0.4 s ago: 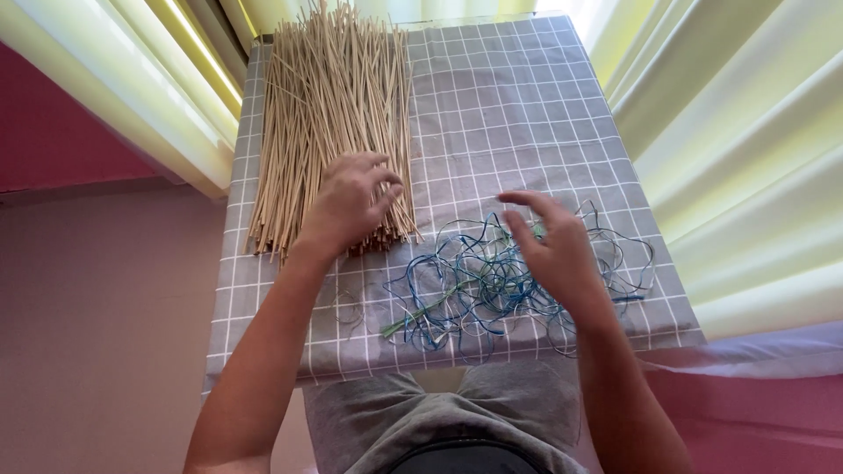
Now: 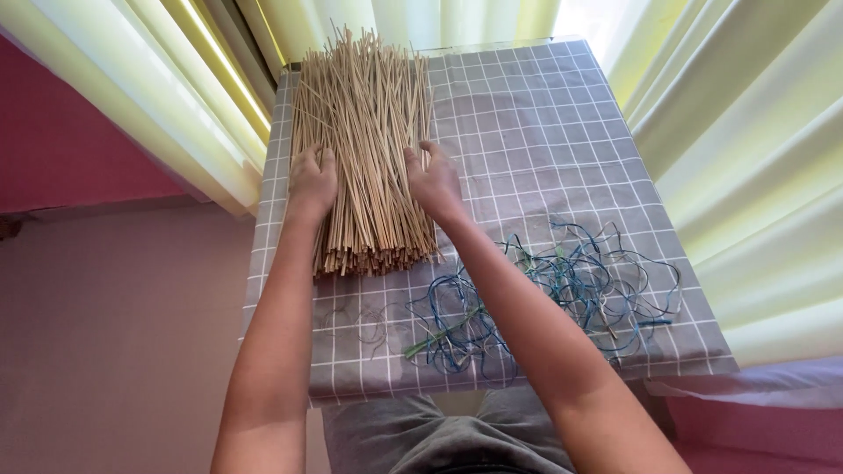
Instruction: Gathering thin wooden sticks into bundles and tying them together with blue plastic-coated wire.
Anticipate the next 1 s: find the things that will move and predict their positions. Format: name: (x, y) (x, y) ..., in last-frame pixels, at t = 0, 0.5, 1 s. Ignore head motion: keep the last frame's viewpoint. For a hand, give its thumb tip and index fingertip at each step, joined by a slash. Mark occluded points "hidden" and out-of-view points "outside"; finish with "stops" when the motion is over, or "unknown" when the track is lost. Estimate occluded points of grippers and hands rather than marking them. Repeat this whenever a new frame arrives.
left hand: (333, 152)/(324, 149) (353, 151)/(358, 134) (356, 158)/(342, 141)
right hand: (404, 151)/(416, 146) (352, 162)/(376, 148) (386, 168)/(400, 141)

